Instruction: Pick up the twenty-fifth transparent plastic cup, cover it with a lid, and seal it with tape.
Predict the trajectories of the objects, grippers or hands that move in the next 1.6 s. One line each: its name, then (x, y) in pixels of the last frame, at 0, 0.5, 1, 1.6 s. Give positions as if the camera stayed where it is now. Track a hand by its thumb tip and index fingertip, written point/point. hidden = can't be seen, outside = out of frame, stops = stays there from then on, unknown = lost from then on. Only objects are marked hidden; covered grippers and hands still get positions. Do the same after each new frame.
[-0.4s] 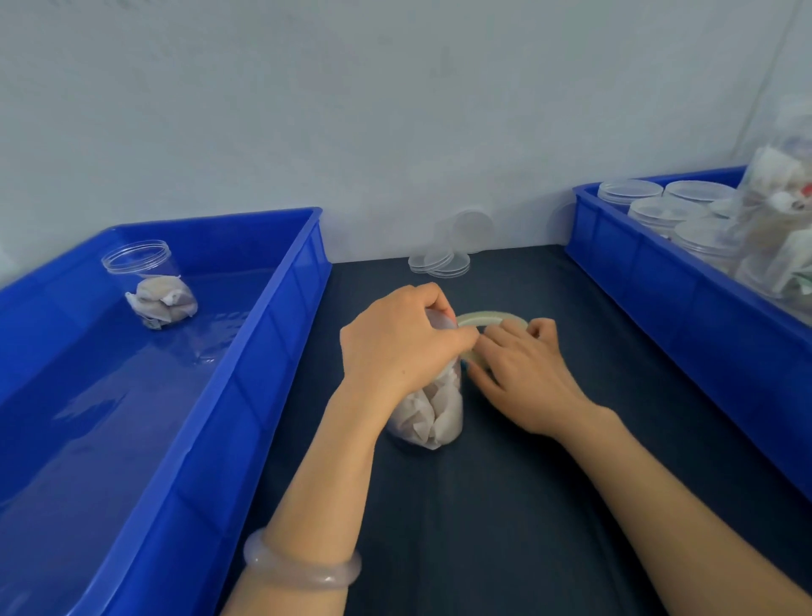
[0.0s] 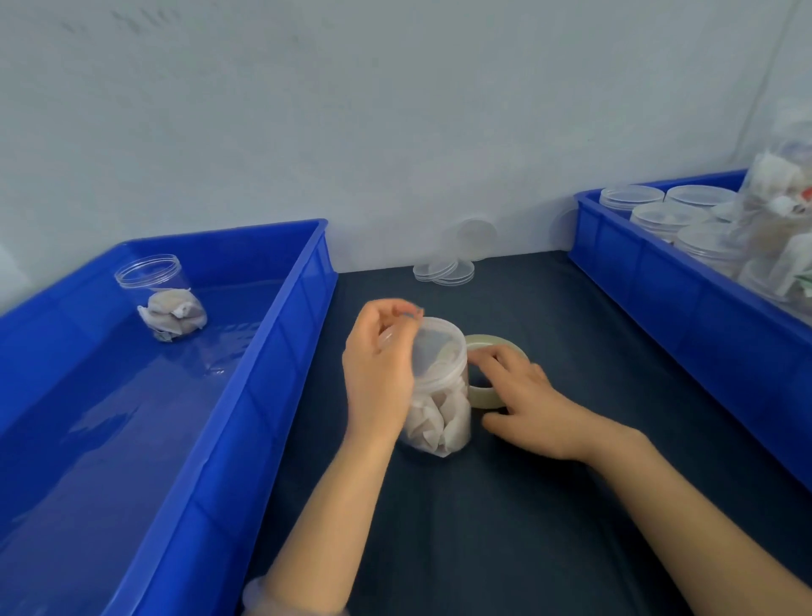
lidded clear plastic cup of tea bags: (433, 387) (447, 360) (706, 317) outside
roll of clear tape: (490, 371) (530, 362) stops
left hand: (412, 316)/(420, 315) (400, 316)/(423, 313) (606, 467)/(608, 382) (556, 473)/(587, 457)
right hand: (473, 423)/(448, 359) (435, 398)/(451, 325) (685, 346)/(746, 274) outside

